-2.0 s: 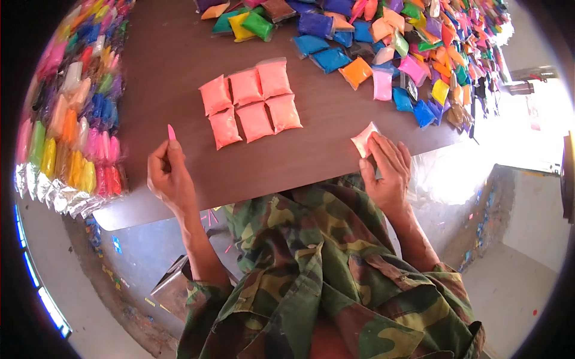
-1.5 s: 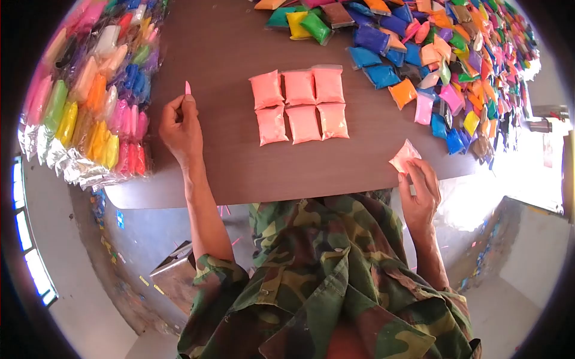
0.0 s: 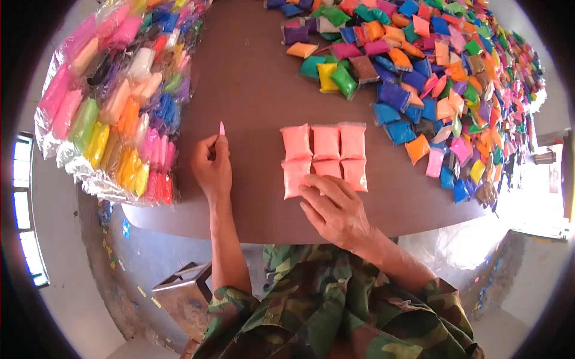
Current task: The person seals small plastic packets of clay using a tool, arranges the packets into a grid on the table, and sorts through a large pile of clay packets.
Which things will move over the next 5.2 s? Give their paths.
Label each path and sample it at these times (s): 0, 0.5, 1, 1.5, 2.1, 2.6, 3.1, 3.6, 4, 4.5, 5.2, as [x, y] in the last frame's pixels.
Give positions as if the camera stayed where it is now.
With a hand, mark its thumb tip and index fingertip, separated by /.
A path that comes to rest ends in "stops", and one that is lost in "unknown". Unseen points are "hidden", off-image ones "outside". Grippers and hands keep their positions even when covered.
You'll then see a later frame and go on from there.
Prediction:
small pink sealing tool: [222, 129] [226, 130] [243, 100] [253, 75] [252, 79] [253, 78] [251, 76] [251, 77] [251, 76] [247, 77] [246, 75]
salmon pink clay packet: hidden outside outside outside outside outside outside [424, 53] [418, 183] [403, 195] [389, 205]
left hand: [221, 136]/[221, 137] [224, 138]/[224, 139] [242, 108]/[240, 111] [251, 82]/[251, 86] [250, 83]/[249, 87] [250, 82]/[249, 85] [250, 82]/[248, 85] [249, 83]/[247, 87] [249, 80]/[247, 84] [247, 81]/[245, 83] [244, 81]/[242, 83]
right hand: [307, 204]/[305, 189] [364, 133]/[364, 120] [370, 94]/[370, 83] [390, 43]/[394, 34] [357, 49]/[358, 38] [398, 16]/[399, 11] outside [423, 52]/[420, 53] [413, 185]/[411, 175] [397, 201]/[400, 192] [387, 204]/[398, 212]

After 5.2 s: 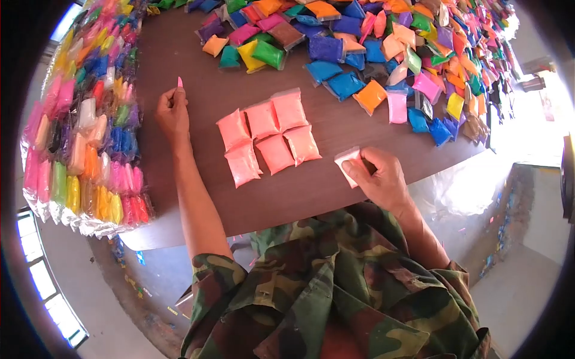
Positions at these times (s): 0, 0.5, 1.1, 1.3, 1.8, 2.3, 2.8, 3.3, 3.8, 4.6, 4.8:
small pink sealing tool: [180, 83] [181, 83] [178, 84] [174, 85] [338, 157] [366, 164] [380, 162] [374, 164] [372, 156] [366, 180] [354, 165]
salmon pink clay packet: [350, 167] [355, 158] [357, 150] [360, 150] [377, 167] [374, 173] [377, 175] [378, 173] stops
left hand: [179, 89]/[180, 91] [180, 88]/[181, 88] [178, 90]/[179, 90] [173, 90]/[174, 92] [330, 167]/[327, 164] [358, 166]/[356, 168] [372, 163]/[368, 163] [368, 169]/[364, 169] [364, 162]/[360, 163] [363, 183]/[361, 185] [350, 174]/[349, 177]
right hand: [348, 166]/[363, 171] [352, 154]/[359, 152] [360, 182]/[361, 156] [360, 180]/[361, 158] [374, 191]/[379, 172] [372, 196]/[376, 178] [371, 193]/[377, 178] [377, 195]/[380, 178] [372, 190]/[383, 173] [380, 184]/[384, 173] [381, 184]/[385, 175]

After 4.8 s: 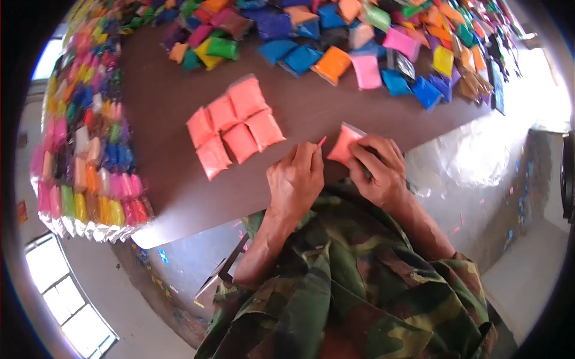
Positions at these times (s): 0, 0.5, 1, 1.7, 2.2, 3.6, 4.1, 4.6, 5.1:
small pink sealing tool: [322, 142] [325, 145] [315, 136] [321, 143] [333, 138] [362, 129] [353, 135] [316, 153] [307, 155]
salmon pink clay packet: [346, 144] [343, 144] [343, 143] [339, 140] [343, 140] [357, 133] [351, 137] [349, 138] [345, 135]
left hand: [318, 152]/[317, 156] [320, 149]/[313, 155] [312, 146]/[307, 152] [316, 150]/[311, 154] [322, 144]/[317, 147] [355, 134]/[348, 134] [342, 136]/[334, 138] [309, 159]/[305, 159] [301, 164]/[295, 165]
right hand: [355, 160]/[356, 149] [355, 152]/[353, 144] [354, 151]/[353, 144] [343, 157]/[343, 147] [345, 157]/[345, 147] [361, 158]/[355, 145] [361, 156]/[354, 146] [346, 174]/[346, 141] [338, 174]/[340, 136]

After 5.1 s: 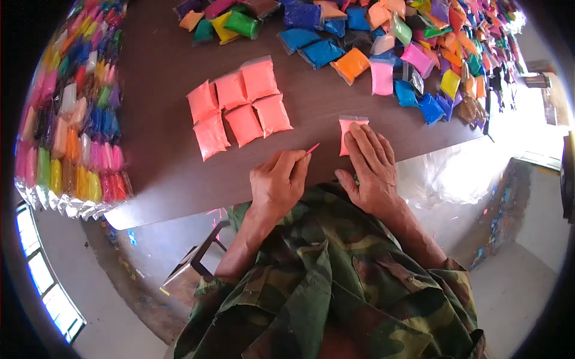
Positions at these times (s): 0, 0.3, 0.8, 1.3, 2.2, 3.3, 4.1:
small pink sealing tool: [313, 149] [309, 152] [309, 150] [309, 150] [182, 158] stops
salmon pink clay packet: [353, 135] [354, 137] [356, 136] [356, 134] [248, 134] [242, 127] [242, 127]
left hand: [305, 157]/[300, 157] [302, 159]/[296, 159] [300, 157]/[296, 157] [301, 159]/[296, 158] [184, 168]/[182, 169] [182, 164]/[181, 165] [182, 161]/[183, 163]
right hand: [340, 172]/[349, 135] [347, 170]/[360, 130] [348, 175]/[353, 139] [356, 162]/[357, 137] [263, 148]/[248, 134] [310, 128]/[306, 109] [407, 35]/[405, 23]

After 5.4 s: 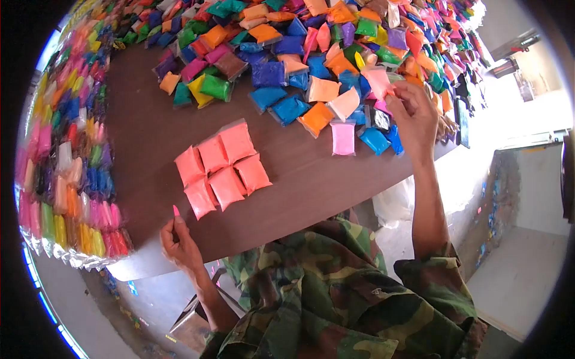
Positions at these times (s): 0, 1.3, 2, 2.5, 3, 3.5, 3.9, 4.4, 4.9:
salmon pink clay packet: [377, 83] [322, 173] [318, 176] [316, 176] [323, 174] [323, 168] [325, 169] [301, 170] [312, 182]
right hand: [388, 96]/[389, 88] [332, 190]/[332, 180] [311, 214]/[315, 171] [309, 212]/[314, 169] [317, 215]/[323, 175] [315, 207]/[320, 171] [323, 192]/[329, 159] [315, 171]/[314, 164] [332, 194]/[335, 176]

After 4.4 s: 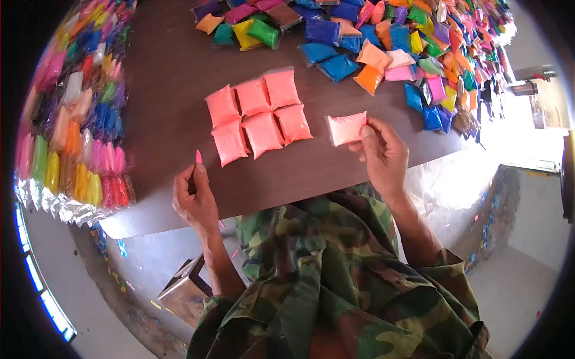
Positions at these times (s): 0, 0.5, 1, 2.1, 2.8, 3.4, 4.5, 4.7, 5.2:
small pink sealing tool: [199, 157] [198, 157] [198, 157] [199, 156] [199, 156] [199, 155] [331, 152] [353, 150] [350, 130]
salmon pink clay packet: [347, 128] [356, 142] [350, 144] [348, 138] [350, 141] [350, 139] [361, 152] [364, 154] [366, 151]
left hand: [199, 164]/[197, 166] [198, 163]/[196, 165] [198, 164]/[196, 167] [199, 163]/[197, 166] [200, 163]/[197, 165] [199, 164]/[197, 167] [323, 161]/[318, 161] [349, 154]/[345, 154] [346, 134]/[341, 136]
right hand: [361, 131]/[360, 124] [374, 157]/[380, 139] [357, 172]/[359, 145] [349, 159]/[346, 137] [355, 178]/[355, 149] [354, 174]/[354, 147] [370, 174]/[367, 157] [373, 178]/[369, 161] [366, 175]/[368, 156]

